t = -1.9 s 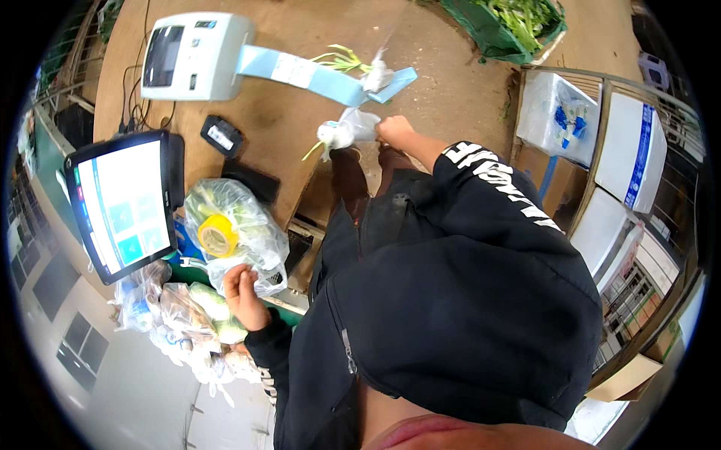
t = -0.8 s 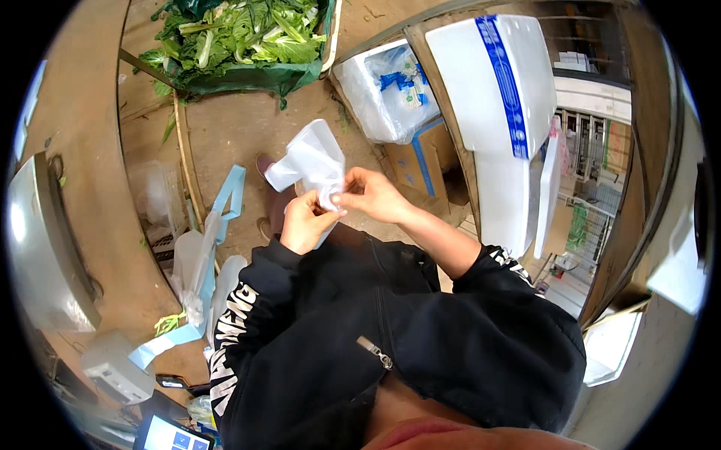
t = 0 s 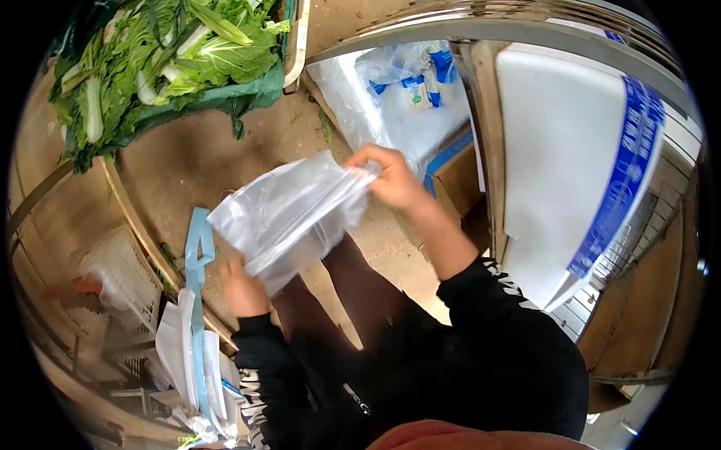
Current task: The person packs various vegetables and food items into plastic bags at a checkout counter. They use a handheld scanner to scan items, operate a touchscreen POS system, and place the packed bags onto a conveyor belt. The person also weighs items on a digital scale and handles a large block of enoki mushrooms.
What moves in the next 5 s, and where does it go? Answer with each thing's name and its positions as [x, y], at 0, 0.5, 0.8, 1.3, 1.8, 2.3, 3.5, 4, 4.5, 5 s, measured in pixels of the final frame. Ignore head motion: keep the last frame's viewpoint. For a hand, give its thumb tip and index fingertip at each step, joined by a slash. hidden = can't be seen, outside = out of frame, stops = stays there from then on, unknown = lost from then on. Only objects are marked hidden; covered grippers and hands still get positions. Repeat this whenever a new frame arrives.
translucent plastic bag: [293, 219] [283, 253] [290, 246] [282, 262] [254, 416] outside outside outside outside outside
blue and white enoki mushroom pack: hidden hidden hidden [403, 110] outside hidden outside outside outside outside
left hand: [252, 281]/[242, 256] [264, 300]/[261, 295] [266, 295]/[263, 289] [269, 325]/[263, 316] [295, 427]/[283, 426] outside outside outside outside outside
right hand: [356, 172]/[350, 165] [369, 81]/[366, 92] [385, 80]/[385, 91] [412, 120]/[427, 113] unknown

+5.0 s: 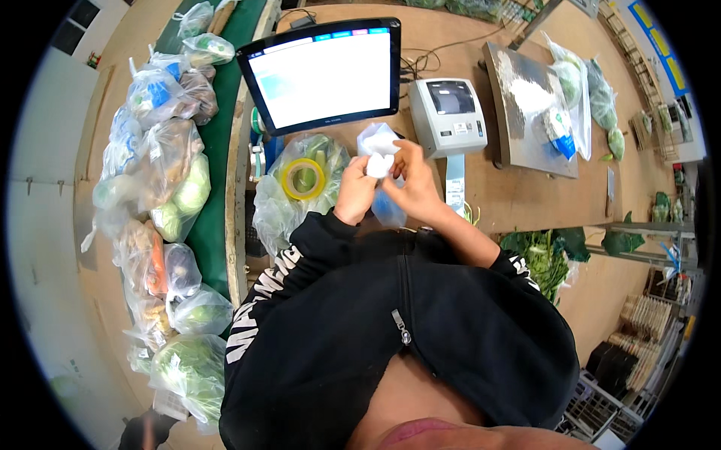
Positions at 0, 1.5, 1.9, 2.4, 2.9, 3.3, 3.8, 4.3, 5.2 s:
translucent plastic bag: [382, 174] [384, 200] [400, 190] [394, 198] [392, 199] [385, 198] [356, 190] [149, 113] [155, 95]
blue and white enoki mushroom pack: [388, 200] [391, 213] [412, 198] [402, 204] [402, 205] [396, 207] [367, 218] [153, 118] [160, 93]
left hand: [382, 167]/[383, 165] [387, 183]/[392, 190] [390, 180]/[397, 185] [384, 184]/[391, 188] [380, 186]/[388, 188] [370, 183]/[380, 185] [328, 186]/[338, 190] [118, 120]/[118, 113] [292, 278]/[296, 270]
right hand: [386, 178]/[397, 146] [465, 188]/[465, 184] [464, 190]/[471, 177] [453, 203]/[452, 191] [457, 201]/[458, 192] [461, 198]/[462, 194] [362, 198]/[366, 183] [346, 229]/[347, 223] [396, 241]/[403, 244]

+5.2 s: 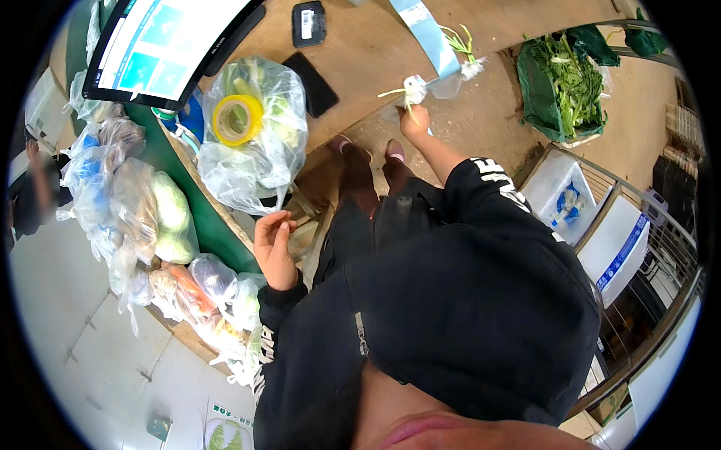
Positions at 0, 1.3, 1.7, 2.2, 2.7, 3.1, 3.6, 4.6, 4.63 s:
translucent plastic bag: hidden [406, 132] [410, 142] [309, 122] [338, 32] [380, 58] [380, 55] [382, 48] [380, 45]
blue and white enoki mushroom pack: outside outside outside outside outside outside outside [369, 50] [369, 50]
left hand: [286, 226]/[284, 215] [405, 125]/[400, 124] [414, 180]/[401, 172] [313, 170]/[310, 151] [316, 70]/[328, 66] [363, 35]/[344, 25] [326, 93]/[321, 99] [290, 99]/[291, 103] [299, 90]/[294, 94]
right hand: [395, 109]/[405, 108] [411, 157]/[420, 153] [420, 123]/[426, 130] [376, 125]/[382, 103] [392, 41]/[403, 38] [393, 25]/[371, 5] unknown

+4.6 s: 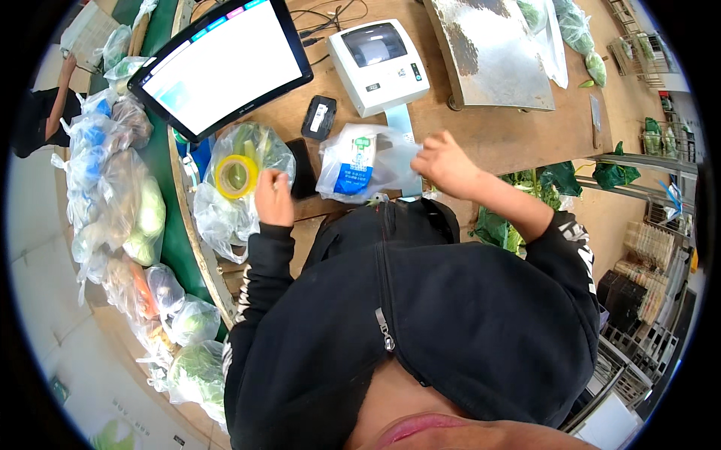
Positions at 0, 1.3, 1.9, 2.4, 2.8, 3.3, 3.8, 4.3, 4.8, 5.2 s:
translucent plastic bag: [366, 163] [362, 176] [361, 179] [362, 138] [325, 72] [332, 152] [329, 188] [332, 167] [342, 162] [337, 177]
blue and white enoki mushroom pack: [356, 163] [346, 176] [357, 172] [361, 142] [323, 64] [332, 144] [330, 184] [331, 164] [340, 159] [337, 177]
left hand: [293, 177]/[289, 177] [322, 165]/[324, 167] [342, 233]/[268, 112] [382, 149]/[385, 133] [296, 79]/[306, 81] [305, 129]/[311, 125] [313, 156]/[317, 155] [329, 163]/[330, 156] [325, 157]/[330, 157] [332, 170]/[320, 176]
right hand: [427, 172]/[425, 167] [391, 163]/[386, 138] [308, 140]/[305, 121] [307, 77]/[303, 57] [341, 173]/[339, 157] [323, 134]/[325, 125] [334, 176]/[333, 163] [335, 166]/[344, 153] [342, 175]/[345, 165] [393, 125]/[396, 114]

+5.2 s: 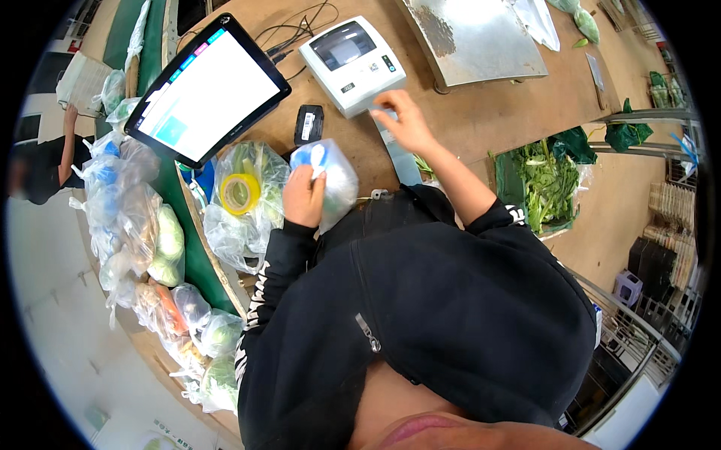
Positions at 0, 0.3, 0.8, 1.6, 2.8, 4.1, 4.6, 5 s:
translucent plastic bag: [328, 180] [316, 191] [313, 208] [169, 314] [170, 331] [143, 350] stops
blue and white enoki mushroom pack: [329, 180] [317, 190] [306, 211] [156, 325] [169, 340] [151, 352] stops
white printed label: [389, 135] [389, 128] [379, 158] hidden hidden hidden hidden hidden
left hand: [322, 174]/[312, 182] [294, 182]/[297, 182] [293, 205]/[295, 201] [187, 272]/[185, 264] [170, 319]/[176, 325] [139, 248]/[141, 243] [271, 253]/[262, 240] [272, 249]/[265, 236]
right hand: [376, 121]/[377, 109] [394, 133]/[387, 119] [392, 155]/[388, 152] [212, 215]/[198, 202] [173, 134]/[151, 116] [250, 185]/[247, 181] [250, 105]/[247, 99] [312, 166]/[323, 164]

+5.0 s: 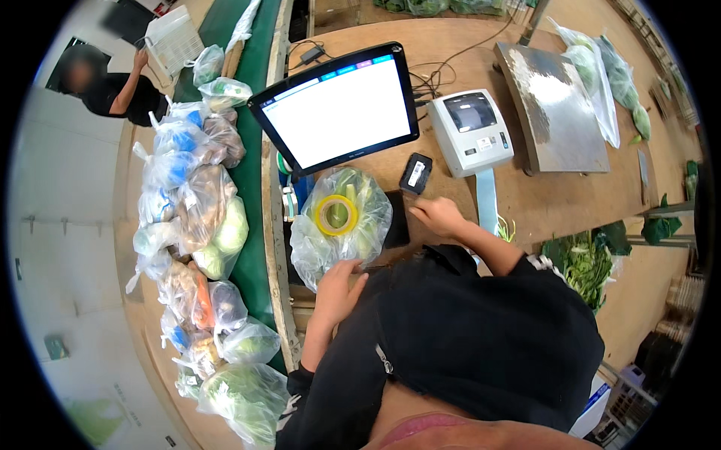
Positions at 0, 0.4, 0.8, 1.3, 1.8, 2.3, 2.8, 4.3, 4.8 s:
left hand: [365, 277]/[360, 263] [356, 199]/[353, 191] [395, 150]/[383, 124] [397, 115]/[377, 83] [409, 130]/[394, 95] [365, 142]/[351, 117] [395, 190]/[397, 166] [491, 377]/[502, 373] [487, 379]/[499, 374]
right hand: [414, 211]/[422, 212] [497, 219]/[497, 223] [521, 236]/[521, 237] [509, 292]/[510, 294] [477, 345]/[478, 349] [443, 364]/[439, 369] [441, 373]/[437, 375] [458, 397]/[458, 397] [461, 386]/[460, 384]

